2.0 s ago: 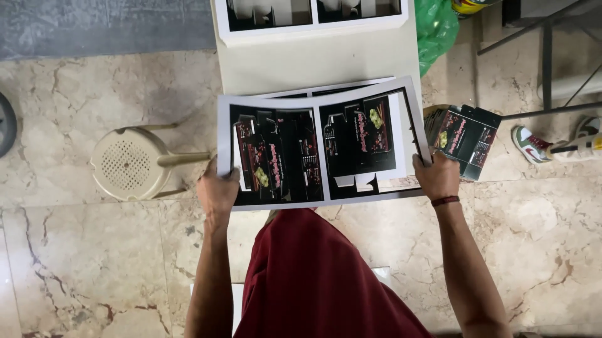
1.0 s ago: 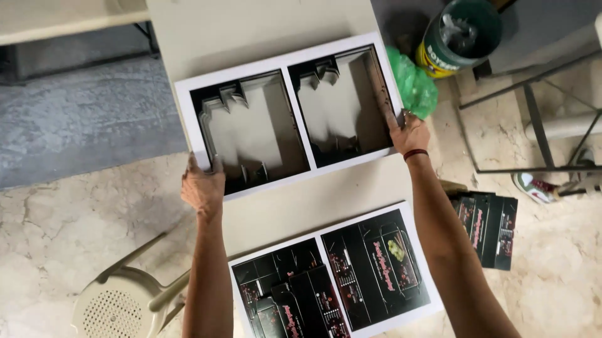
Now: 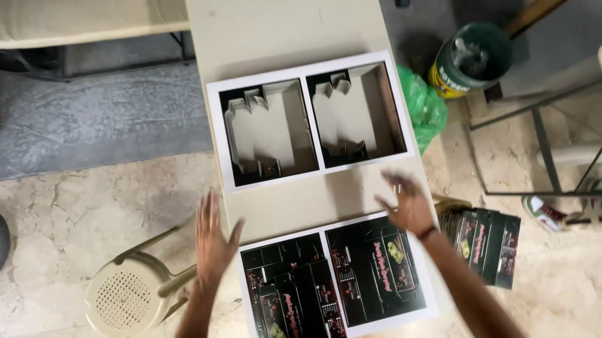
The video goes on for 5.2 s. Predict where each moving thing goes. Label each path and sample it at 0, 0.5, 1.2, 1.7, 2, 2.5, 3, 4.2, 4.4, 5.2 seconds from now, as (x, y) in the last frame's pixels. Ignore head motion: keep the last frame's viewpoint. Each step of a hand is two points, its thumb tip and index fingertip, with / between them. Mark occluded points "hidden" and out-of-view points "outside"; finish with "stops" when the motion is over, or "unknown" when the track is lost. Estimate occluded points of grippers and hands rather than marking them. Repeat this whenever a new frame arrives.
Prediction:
bunch of black printed box blanks: (299, 305) (310, 300) (316, 322) (444, 310) (515, 273) (480, 238) (478, 235) (478, 240) stops
stack of white-bordered printed die-cut sheets: (334, 280) (334, 280) (334, 280) (334, 280) (334, 280) (334, 280) (334, 280) (322, 309) (328, 298) (337, 296)
left hand: (247, 225)/(218, 197) (303, 326)/(264, 311) outside/(274, 311) (420, 319)/(409, 285) (503, 289)/(483, 255) (492, 229)/(471, 198) (483, 223)/(473, 198) outside outside/(230, 337) (409, 301)/(371, 257)
right hand: (375, 202)/(383, 176) (335, 310)/(345, 285) (352, 318)/(356, 302) (496, 332)/(499, 320) (568, 292)/(574, 285) (508, 278)/(517, 281) (505, 270)/(513, 274) (413, 330)/(407, 323) (415, 321)/(414, 317) (414, 316)/(419, 318)

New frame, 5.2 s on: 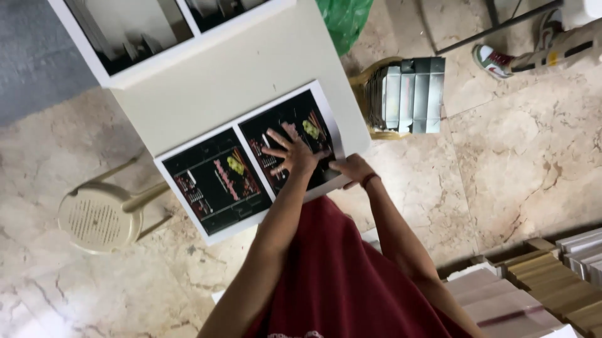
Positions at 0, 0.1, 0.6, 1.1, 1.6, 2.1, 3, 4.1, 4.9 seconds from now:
stack of white-bordered printed die-cut sheets: (254, 161) (256, 160) (257, 164) (252, 157) (251, 148) (253, 155) (253, 161) (254, 162) (261, 167)
left hand: (325, 155)/(284, 124) (324, 155)/(286, 122) (312, 158)/(287, 123) (306, 151)/(308, 116) (310, 145)/(308, 116) (315, 155)/(318, 119) (281, 180)/(307, 149) (312, 179)/(319, 139) (310, 167)/(322, 137)
right hand: (328, 165)/(339, 169) (326, 160)/(345, 159) (317, 162)/(335, 158) (306, 112)/(324, 113) (284, 124)/(304, 127) (369, 142)/(363, 155) (272, 197)/(274, 196) (304, 184)/(305, 190) (313, 169)/(307, 175)

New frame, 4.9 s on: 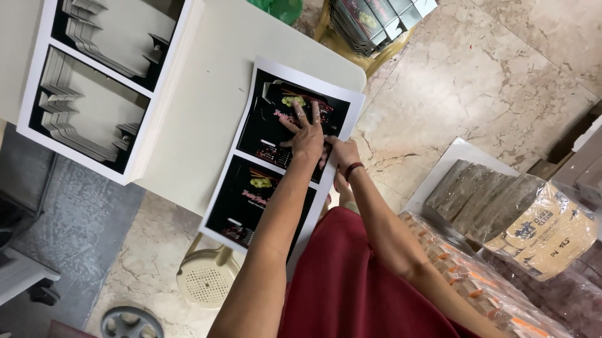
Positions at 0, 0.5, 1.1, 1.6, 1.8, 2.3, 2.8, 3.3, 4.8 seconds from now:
stack of white-bordered printed die-cut sheets: (277, 169) (279, 166) (276, 169) (270, 158) (270, 151) (268, 170) stops
left hand: (321, 139)/(312, 103) (326, 134)/(311, 101) (326, 134)/(311, 101) (274, 121)/(269, 99) (218, 162)/(195, 154) (259, 233)/(243, 199) (279, 236)/(265, 196) (288, 226)/(277, 189) (294, 194)/(256, 171)
right hand: (323, 139)/(322, 148) (326, 136)/(327, 144) (324, 143)/(329, 151) (328, 131)/(333, 140) (327, 168)/(330, 172) (288, 239)/(292, 236) (288, 243)/(287, 241) (287, 225)/(294, 225) (289, 211)/(303, 203)

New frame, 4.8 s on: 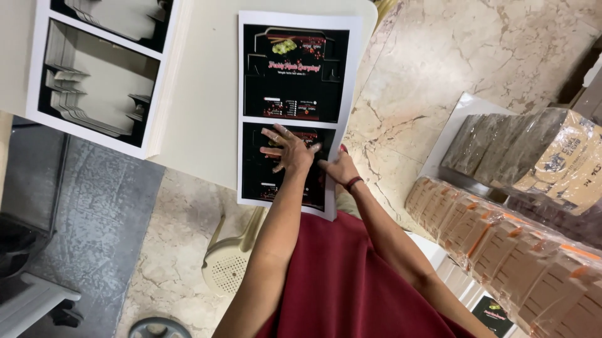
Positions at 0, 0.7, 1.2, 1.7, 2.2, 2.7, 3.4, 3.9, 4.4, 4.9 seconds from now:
stack of white-bordered printed die-cut sheets: (291, 122) (292, 121) (303, 139) (286, 149) (294, 126) (291, 101) (286, 102) (293, 112) (297, 109) (295, 106)
left hand: (318, 145)/(276, 126) (276, 140)/(259, 124) (288, 196)/(288, 195) (346, 162)/(354, 167) (375, 122)/(386, 121) (348, 47)/(306, 42) (339, 48)/(298, 36) (352, 98)/(344, 45) (335, 80)/(338, 37) (338, 78)/(355, 51)
right hand: (315, 164)/(327, 157) (321, 161)/(333, 165) (359, 166)/(371, 154) (372, 90)/(383, 57) (366, 85)/(372, 85) (357, 34)/(370, 32) (372, 30)/(383, 38) (353, 92)/(363, 108) (347, 77)/(359, 93) (340, 77)/(354, 90)

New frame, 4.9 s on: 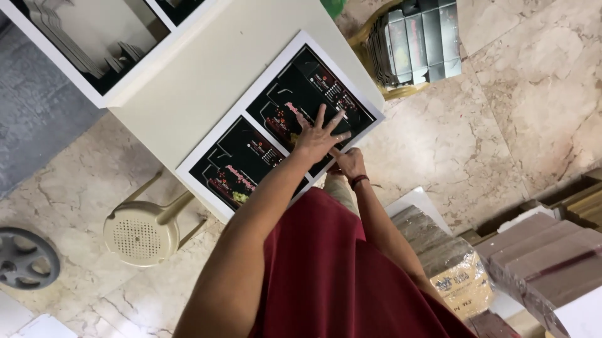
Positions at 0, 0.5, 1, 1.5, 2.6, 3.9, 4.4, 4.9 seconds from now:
bunch of black printed box blanks: hidden hidden (317, 109) (305, 99) (404, 113) (417, 43) (436, 23) (432, 47)
left hand: (323, 146)/(348, 133) (306, 144)/(335, 124) (313, 136)/(326, 118) (357, 148)/(351, 137) (361, 157)/(348, 143) (411, 35)/(380, 32) (423, 28)/(396, 15) (219, 184)/(183, 190)
right hand: (324, 147)/(330, 163) (320, 146)/(324, 149) (342, 139)/(343, 149) (362, 116)/(385, 106) (451, 128)/(456, 128) (450, 66)/(466, 65) (468, 66)/(475, 77) (399, 162)/(409, 157)

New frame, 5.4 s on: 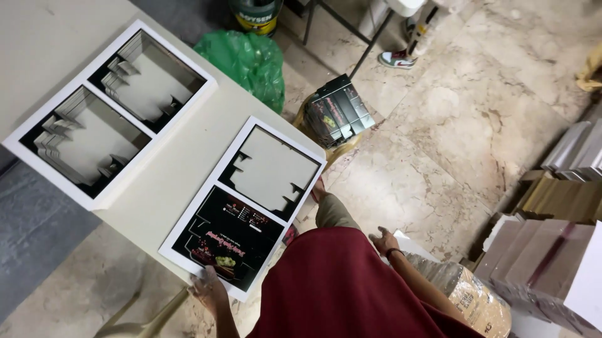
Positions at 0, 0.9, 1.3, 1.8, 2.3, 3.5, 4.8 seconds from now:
left hand: (207, 267)/(200, 270) (224, 298)/(209, 313) (237, 297)/(230, 299) (212, 287)/(196, 287) (249, 228)/(206, 226) (249, 264)/(255, 227) (190, 226)/(167, 208)
right hand: (370, 233)/(379, 227) (368, 227)/(378, 217) (325, 214)/(330, 213) (270, 219)/(267, 224) (264, 234)/(268, 233) (255, 262)/(262, 278) (286, 218)/(297, 229)

